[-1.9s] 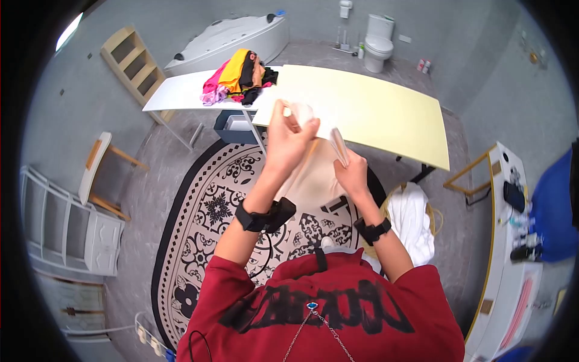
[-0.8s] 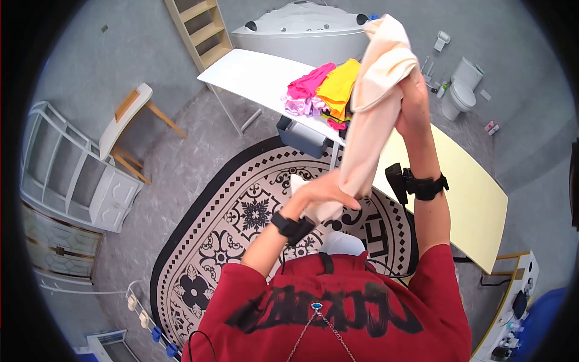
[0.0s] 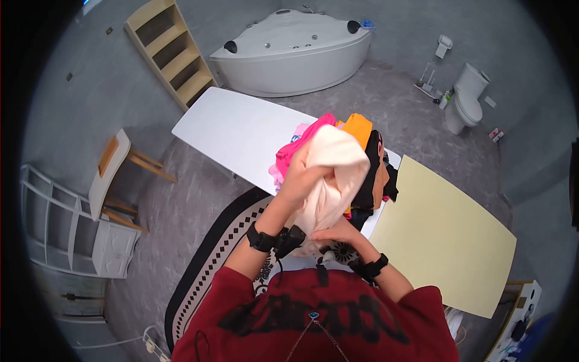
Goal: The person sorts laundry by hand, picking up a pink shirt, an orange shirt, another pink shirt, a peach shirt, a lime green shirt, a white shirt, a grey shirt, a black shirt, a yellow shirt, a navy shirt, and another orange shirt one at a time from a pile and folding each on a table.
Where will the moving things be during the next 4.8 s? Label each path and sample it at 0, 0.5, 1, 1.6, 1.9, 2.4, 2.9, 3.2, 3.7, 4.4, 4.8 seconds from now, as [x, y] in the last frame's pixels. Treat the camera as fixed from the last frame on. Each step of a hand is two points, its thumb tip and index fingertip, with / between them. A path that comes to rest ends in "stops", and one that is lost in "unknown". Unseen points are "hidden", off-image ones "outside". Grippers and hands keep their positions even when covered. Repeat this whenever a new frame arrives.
peach shirt: [333, 176] [313, 139] [319, 145] [334, 222] hidden hidden hidden hidden hidden hidden hidden
left hand: [334, 164]/[335, 141] [317, 163]/[315, 142] [309, 147]/[305, 141] [362, 357]/[372, 352] outside outside outside outside unknown
right hand: [312, 237]/[311, 202] [314, 179]/[321, 174] [335, 225]/[338, 221] outside/[359, 359] outside outside outside outside outside outside outside

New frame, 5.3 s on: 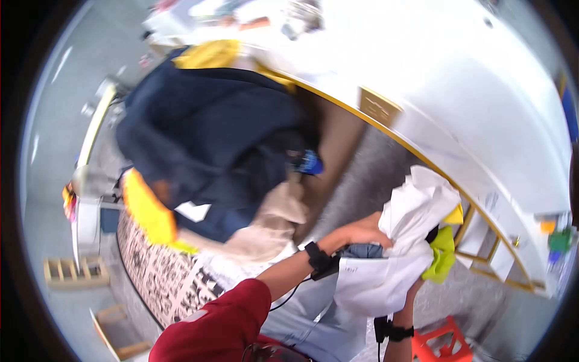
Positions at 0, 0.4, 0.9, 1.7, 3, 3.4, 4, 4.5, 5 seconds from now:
lime green shirt: [441, 254] outside [193, 78] hidden hidden hidden [48, 265] [54, 249] [57, 219]
white shirt with red 1997 print: [418, 205] [61, 67] [113, 101] [103, 111] [96, 133] [96, 133] hidden hidden hidden
plain white shirt: [380, 282] [64, 197] [141, 128] [137, 67] [123, 97] [123, 97] hidden hidden hidden
grey shirt: [364, 251] [90, 181] [116, 194] [116, 194] [116, 194] [116, 194] hidden hidden hidden
yellow shirt: [454, 215] outside [129, 96] [129, 96] [129, 96] [129, 96] [129, 96] [129, 96] hidden
black shirt: [320, 197] [111, 11] [175, 106] [175, 106] [175, 106] [175, 106] hidden hidden hidden
left hand: [391, 245]/[401, 215] [48, 132]/[69, 122] [100, 128]/[98, 132] [115, 110]/[105, 89] unknown
right hand: [391, 255]/[399, 241] [86, 74]/[117, 34] [176, 52]/[185, 46] unknown

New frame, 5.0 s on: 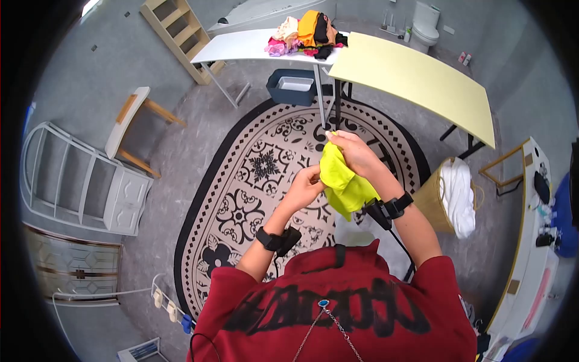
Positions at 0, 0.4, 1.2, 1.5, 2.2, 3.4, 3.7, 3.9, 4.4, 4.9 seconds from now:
lime green shirt: [344, 183] [328, 84] [246, 33] [246, 24] outside [294, 11] [295, 19] [296, 24] stops
left hand: [331, 181]/[334, 172] [300, 69]/[305, 69] [219, 16]/[227, 13] [217, 10]/[221, 9] [254, 4]/[268, 6] outside [291, 25]/[291, 17] [294, 30]/[294, 22] [300, 48]/[302, 48] [347, 148]/[355, 153]
right hand: [329, 135]/[329, 141] [334, 61]/[332, 63] [278, 27]/[277, 35] [286, 22]/[287, 22] outside [295, 20]/[296, 24] [299, 23]/[305, 19] [297, 27]/[302, 23] [315, 72]/[321, 74] [338, 173]/[343, 176]

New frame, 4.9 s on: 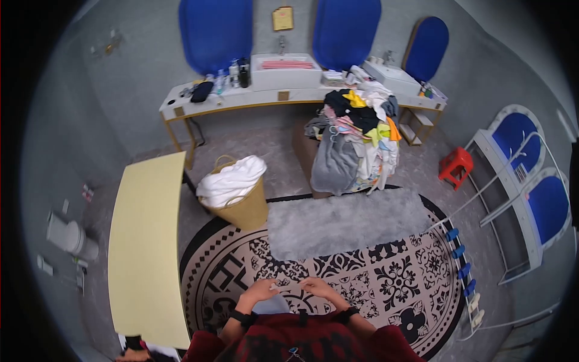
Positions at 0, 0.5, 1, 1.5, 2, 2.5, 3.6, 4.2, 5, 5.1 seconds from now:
white shirt with red 1997 print: [375, 91] [375, 91] [375, 91] [375, 91] [376, 81] [372, 50] [390, 139] [377, 232] [215, 323] [208, 349]
left hand: [280, 292]/[276, 284] [300, 208]/[297, 205] [348, 149]/[345, 148] [388, 90]/[391, 80] [375, 75]/[377, 74] [376, 43]/[372, 41] [393, 132]/[390, 138] [374, 217]/[370, 219] outside outside
right hand: [303, 287]/[300, 283] [342, 209]/[342, 211] [377, 173]/[377, 172] [398, 113]/[401, 109] [390, 101]/[395, 95] [398, 94]/[401, 89] [387, 129]/[380, 129] [353, 214]/[346, 223] [146, 291]/[146, 285] [147, 325]/[138, 329]

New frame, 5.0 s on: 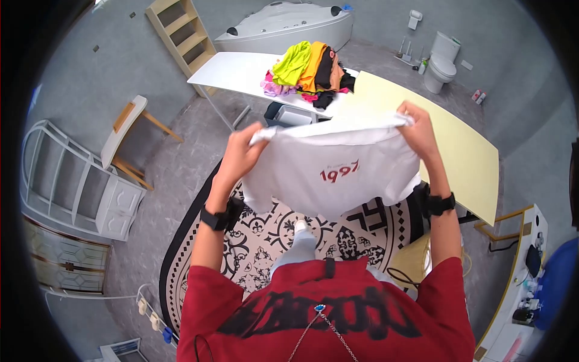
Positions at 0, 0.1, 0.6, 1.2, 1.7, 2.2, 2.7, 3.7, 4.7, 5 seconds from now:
white shirt with red 1997 print: [333, 169] [315, 146] [274, 47] [297, 67] [294, 43] [304, 57] stops
left hand: [267, 139]/[262, 139] [273, 103]/[270, 102] [252, 77]/[245, 49] [271, 47]/[276, 41] [294, 11]/[296, 12] [303, 62]/[306, 50] [303, 65]/[305, 64] [337, 290]/[345, 291] outside unknown
right hand: [391, 119]/[398, 123] [359, 99]/[358, 87] [264, 7]/[268, 7] [345, 76]/[354, 75] [288, 60]/[292, 61] [299, 73]/[305, 74] [304, 100]/[309, 103] [305, 309]/[305, 309] outside outside

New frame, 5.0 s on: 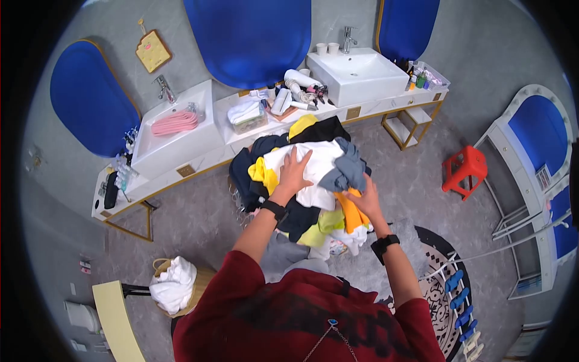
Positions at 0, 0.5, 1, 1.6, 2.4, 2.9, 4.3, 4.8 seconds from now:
plain white shirt: [312, 170] [300, 143] [269, 154] [279, 328] outside outside hidden hidden
grey shirt: [347, 168] [343, 160] [346, 172] [339, 169] [309, 161] [309, 161] hidden hidden
left hand: [310, 183]/[310, 153] [275, 123]/[273, 115] [235, 113]/[232, 115] outside outside unknown
right hand: [347, 193]/[366, 173] [343, 173]/[351, 148] [352, 188]/[349, 161] [347, 153]/[349, 150] [256, 324]/[237, 306] outside unknown

